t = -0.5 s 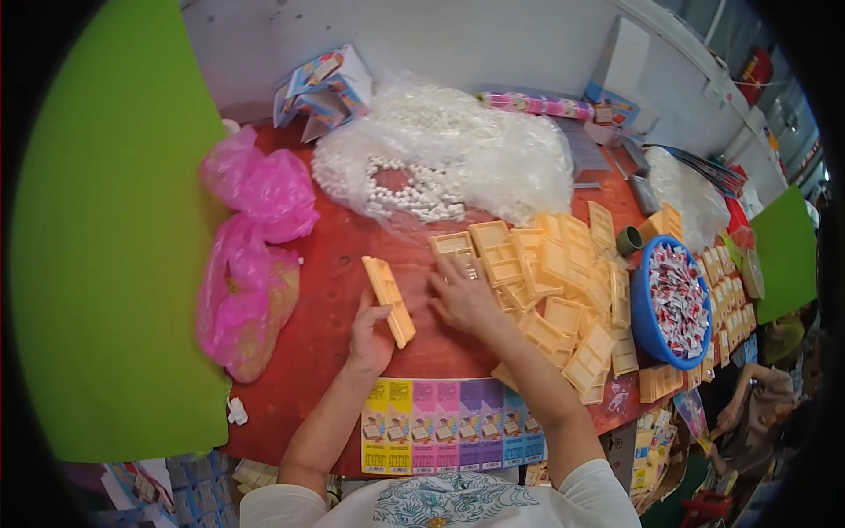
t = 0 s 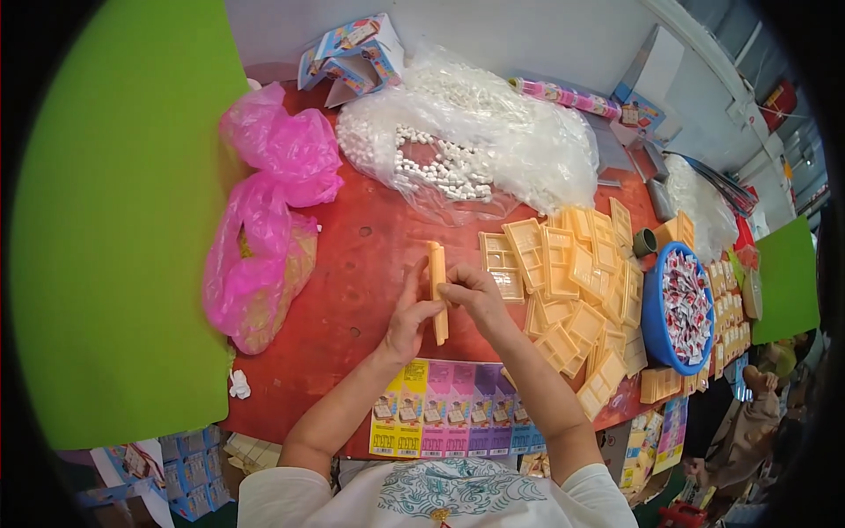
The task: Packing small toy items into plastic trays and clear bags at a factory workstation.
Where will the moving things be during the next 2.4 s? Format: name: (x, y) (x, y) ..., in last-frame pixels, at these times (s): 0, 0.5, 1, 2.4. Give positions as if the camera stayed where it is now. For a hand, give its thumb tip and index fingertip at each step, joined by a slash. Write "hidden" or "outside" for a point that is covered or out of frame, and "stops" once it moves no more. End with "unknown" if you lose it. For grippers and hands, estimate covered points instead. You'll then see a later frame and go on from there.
peach plastic compartment tray: (440, 293) (440, 279) (425, 226) (418, 171)
left hand: (437, 304)/(429, 258) (416, 278)/(416, 275) (420, 232)/(424, 211) (396, 168)/(390, 164)
right hand: (439, 284)/(442, 289) (436, 272)/(441, 273) (422, 244)/(426, 240) (441, 144)/(436, 130)

